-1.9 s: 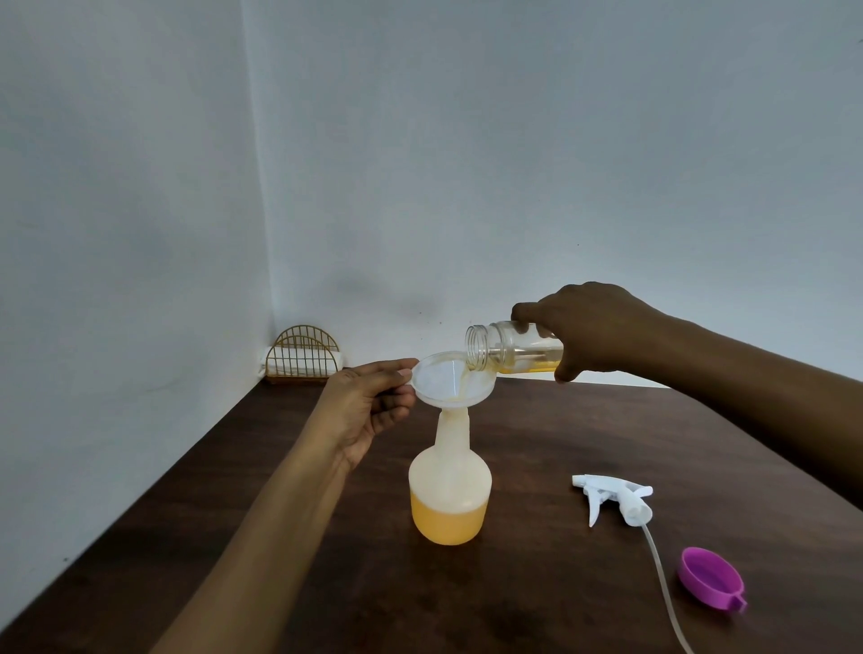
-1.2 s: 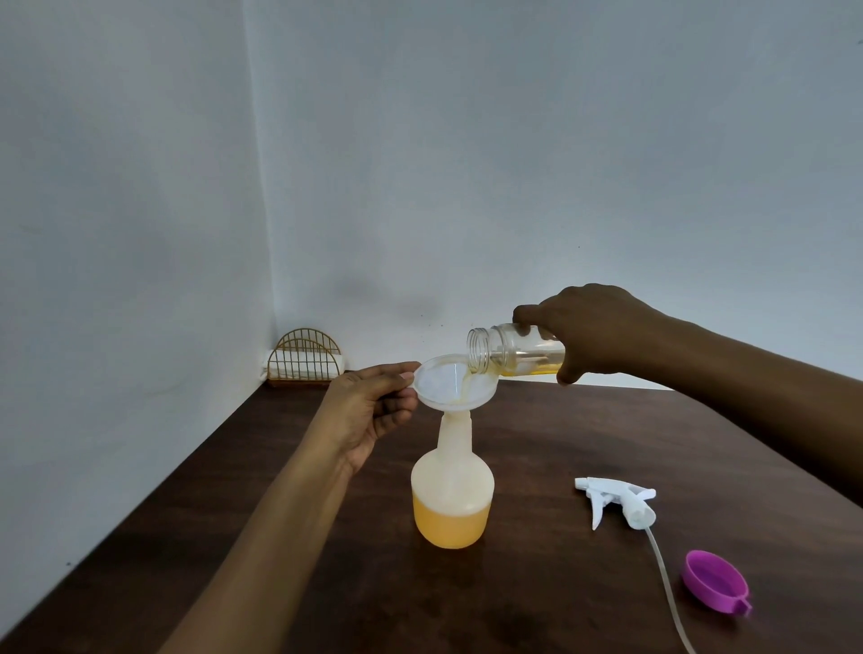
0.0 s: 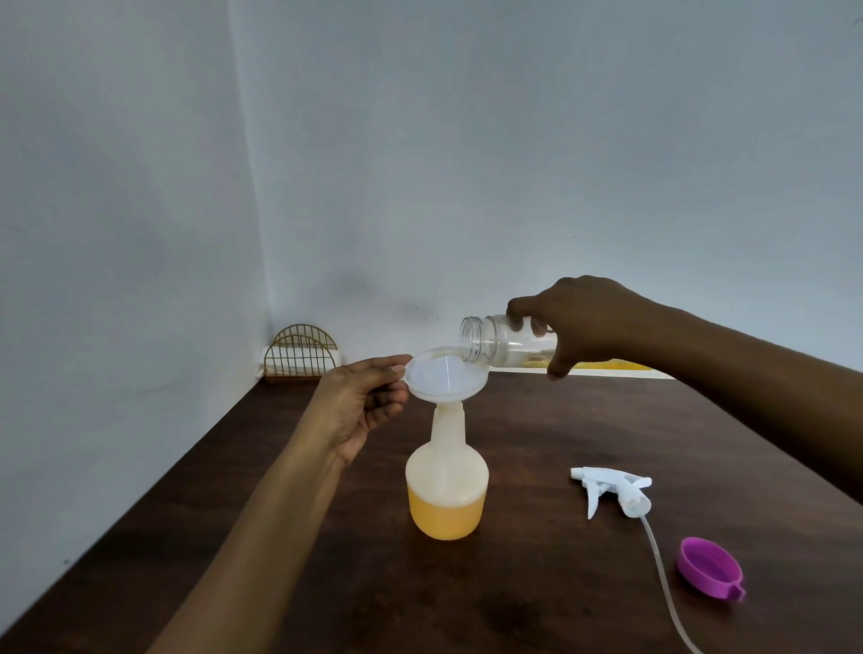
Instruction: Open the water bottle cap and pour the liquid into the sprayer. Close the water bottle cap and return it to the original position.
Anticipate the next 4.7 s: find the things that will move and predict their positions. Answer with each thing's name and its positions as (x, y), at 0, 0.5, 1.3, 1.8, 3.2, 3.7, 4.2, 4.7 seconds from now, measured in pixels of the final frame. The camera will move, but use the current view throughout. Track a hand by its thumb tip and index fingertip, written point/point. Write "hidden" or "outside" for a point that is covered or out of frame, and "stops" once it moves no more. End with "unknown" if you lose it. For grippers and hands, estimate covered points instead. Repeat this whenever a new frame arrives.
clear water bottle: (547, 347) (545, 342) (552, 356) (566, 393) (593, 454) (568, 492) (488, 534) (465, 540)
white plastic funnel: (446, 376) (446, 377) (448, 377) (452, 376) (454, 377) (450, 377) (447, 410) (447, 410)
left hand: (401, 368)/(410, 361) (402, 370)/(410, 362) (404, 367)/(412, 361) (407, 361)/(417, 355) (411, 357)/(418, 355) (406, 349)/(406, 368) (426, 461)/(412, 415) (501, 495)/(476, 442)
right hand: (544, 372)/(511, 321) (548, 366)/(511, 315) (546, 386)/(518, 334) (539, 418)/(532, 361) (560, 474)/(564, 397) (534, 510)/(532, 415) (457, 555)/(464, 455) (427, 552)/(466, 479)

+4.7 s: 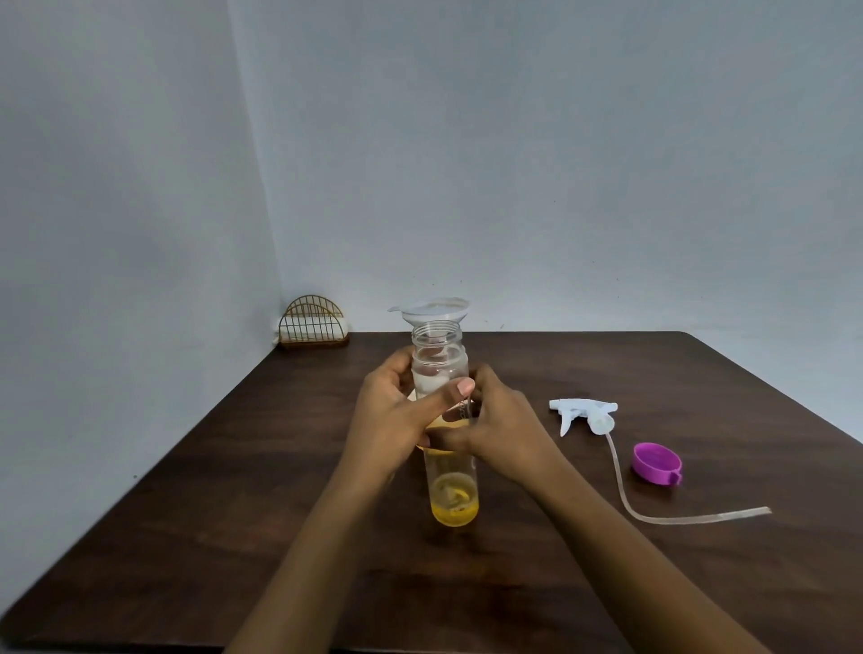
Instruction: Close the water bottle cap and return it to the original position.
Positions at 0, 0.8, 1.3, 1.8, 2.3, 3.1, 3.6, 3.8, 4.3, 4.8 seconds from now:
purple bottle cap: (657, 464) (655, 466) (632, 444) (465, 287) (449, 333) (449, 340) stops
left hand: (471, 385)/(453, 352) (485, 392)/(465, 364) stops
right hand: (418, 436)/(449, 387) (660, 477)/(616, 416) (621, 457)/(606, 431) (459, 273)/(469, 271) (450, 345)/(430, 311) (441, 357)/(438, 322) (433, 359)/(439, 323) (447, 365)/(425, 325) (406, 267)/(494, 311) (451, 369)/(408, 343)

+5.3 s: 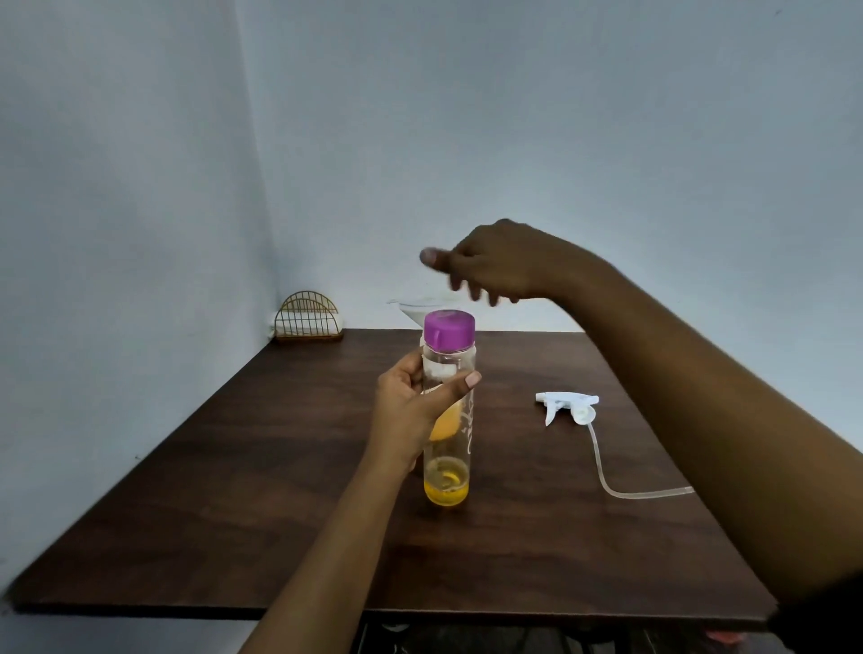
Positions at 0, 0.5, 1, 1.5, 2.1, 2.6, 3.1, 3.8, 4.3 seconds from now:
clear water bottle: (448, 417) (448, 418) (447, 418) (449, 423) (442, 418) (380, 402) (340, 330) (354, 292) (357, 288)
purple bottle cap: (449, 330) (449, 331) (447, 331) (438, 332) (441, 328) (378, 320) (337, 272) (350, 249) (352, 247)
left hand: (478, 380)/(461, 353) (481, 378)/(461, 350) (479, 376)/(461, 356) (474, 373)/(455, 369) (457, 433)/(436, 392) (310, 425)/(291, 402) (295, 404)/(279, 385) stops
right hand: (421, 252)/(455, 292) (455, 312)/(437, 313) (436, 345)/(416, 318) (402, 316)/(435, 336) (490, 420)/(481, 373) (351, 450)/(380, 408) (316, 356)/(350, 341) (337, 314)/(361, 304) (339, 312)/(366, 302)

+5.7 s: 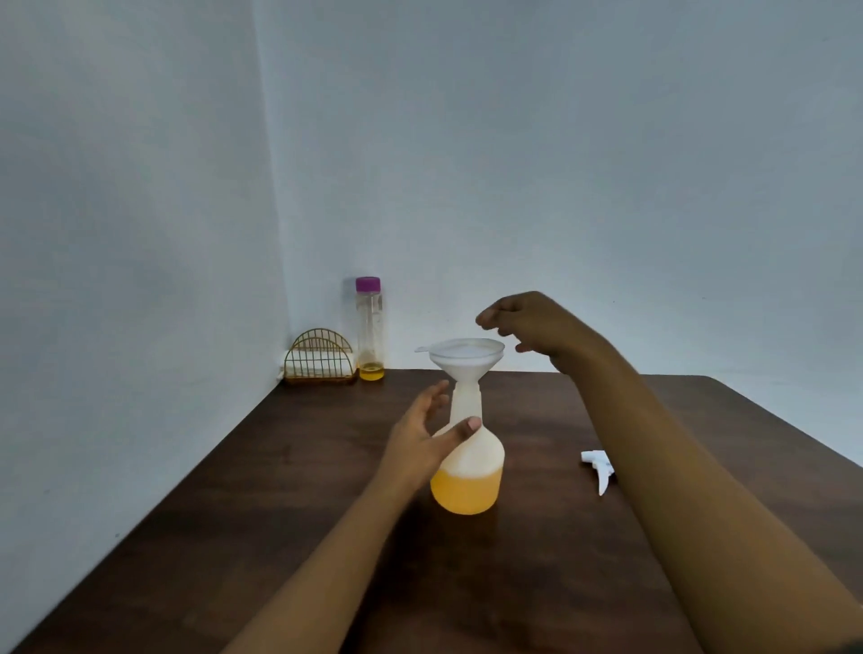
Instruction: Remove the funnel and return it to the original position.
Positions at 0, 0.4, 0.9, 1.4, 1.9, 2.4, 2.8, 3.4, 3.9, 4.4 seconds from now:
white plastic funnel: (467, 357) (467, 357) (474, 358) (466, 357) (471, 340) (472, 350) (470, 347) (477, 340) (472, 307) (426, 345)
left hand: (481, 417)/(448, 380) (486, 430)/(471, 411) (488, 429)/(473, 409) (488, 428)/(473, 409) (486, 428)/(470, 409) (486, 426)/(473, 412) (487, 427)/(472, 411) (488, 426)/(471, 410) (479, 426)/(460, 408) (385, 423)/(370, 408)
right hand: (486, 319)/(475, 323) (429, 341)/(406, 346) (467, 335)/(460, 334) (494, 340)/(477, 342) (499, 325)/(488, 332) (499, 338)/(489, 345) (499, 335)/(487, 340) (506, 322)/(496, 329) (507, 304)/(500, 309) (446, 343)/(450, 341)

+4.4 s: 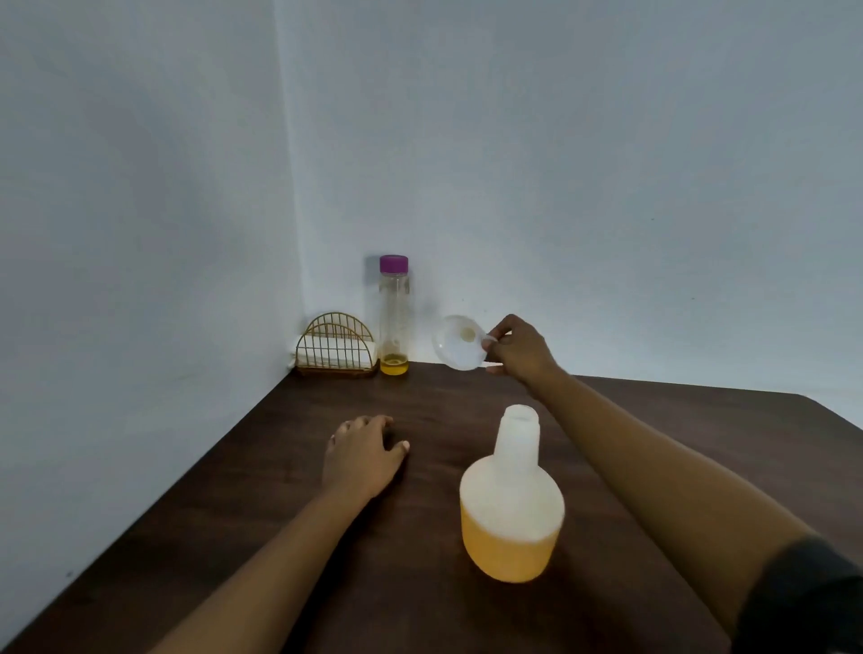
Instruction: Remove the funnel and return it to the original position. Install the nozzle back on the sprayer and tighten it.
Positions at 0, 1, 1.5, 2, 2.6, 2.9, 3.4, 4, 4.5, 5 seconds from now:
white plastic funnel: (461, 342) (441, 369) (437, 367) (447, 373) stops
white spray nozzle with tube: (706, 535) (706, 535) (706, 535) (706, 535) (706, 535) (748, 551) (749, 527) (736, 254) (754, 223) (768, 211)
left hand: (408, 435)/(390, 413) (413, 432)/(397, 411) (414, 433)/(396, 410) (414, 443)/(397, 431) outside outside outside (568, 431)/(562, 430) (505, 361)/(512, 353) (526, 406)/(522, 397)
right hand: (486, 342)/(492, 340) (461, 366)/(463, 358) (435, 382)/(450, 356) (499, 323)/(511, 300) (800, 533)/(830, 550) (743, 523)/(780, 558) (728, 520)/(759, 542) (715, 262)/(702, 281) (715, 244)/(699, 253) (739, 247)/(710, 256)

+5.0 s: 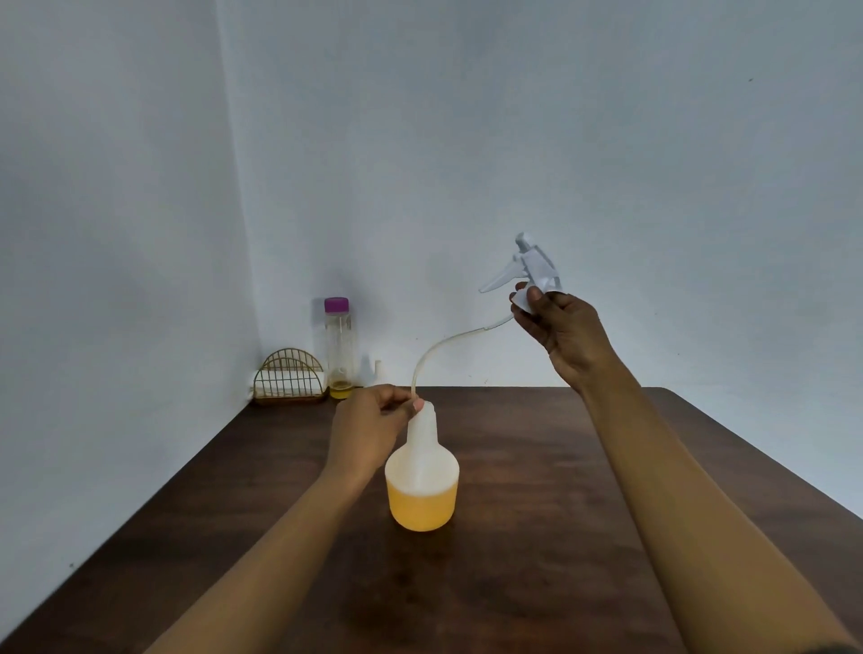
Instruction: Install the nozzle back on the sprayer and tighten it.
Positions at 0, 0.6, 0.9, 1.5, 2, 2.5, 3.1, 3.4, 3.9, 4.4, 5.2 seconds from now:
white spray nozzle with tube: (531, 270) (413, 338) (412, 357) (409, 379) (411, 377) (412, 374) (419, 376) stops
left hand: (419, 399)/(418, 394) (435, 446)/(410, 414) (434, 449)/(414, 419) (434, 449)/(416, 423) (434, 447)/(418, 423) (432, 447)/(419, 424) (434, 446)/(422, 428) (433, 448)/(419, 428) (430, 447)/(417, 425) (433, 462)/(422, 436) (442, 491)/(425, 437)
right hand: (530, 289)/(519, 294) (420, 353)/(425, 364) (415, 372)/(420, 386) (412, 393)/(410, 402) (406, 409)/(417, 403) (410, 404)/(420, 385) (385, 418)/(423, 399) (439, 412)/(423, 402) (409, 419)/(430, 407) (423, 419)/(412, 407) (413, 407)/(412, 404)

